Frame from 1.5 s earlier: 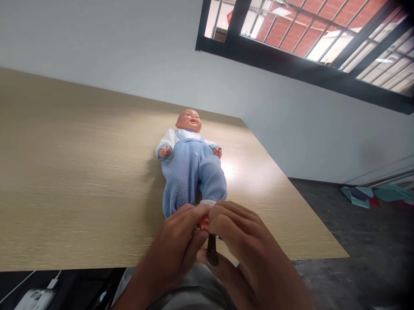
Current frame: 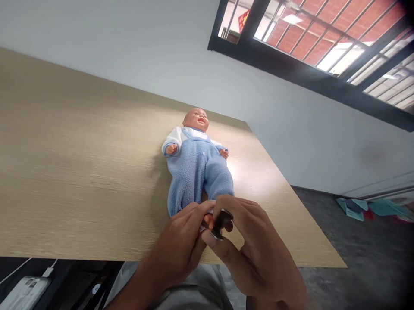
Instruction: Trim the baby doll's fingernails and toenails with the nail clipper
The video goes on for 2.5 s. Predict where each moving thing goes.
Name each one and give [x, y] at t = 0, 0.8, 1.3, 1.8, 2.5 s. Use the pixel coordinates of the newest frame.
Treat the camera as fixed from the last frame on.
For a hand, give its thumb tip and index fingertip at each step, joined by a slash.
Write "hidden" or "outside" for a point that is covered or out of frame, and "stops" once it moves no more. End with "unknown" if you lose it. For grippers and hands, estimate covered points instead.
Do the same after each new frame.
metal nail clipper: [220, 224] [223, 253] [208, 256] [202, 255] [224, 215]
left hand: [215, 232]/[223, 212] [211, 226]/[222, 205] [210, 228]/[221, 205] [208, 233]/[220, 204] [207, 223]/[221, 204]
right hand: [205, 231]/[218, 236] [214, 259]/[220, 237] [208, 250]/[203, 252] [205, 246]/[196, 252] [207, 222]/[213, 214]

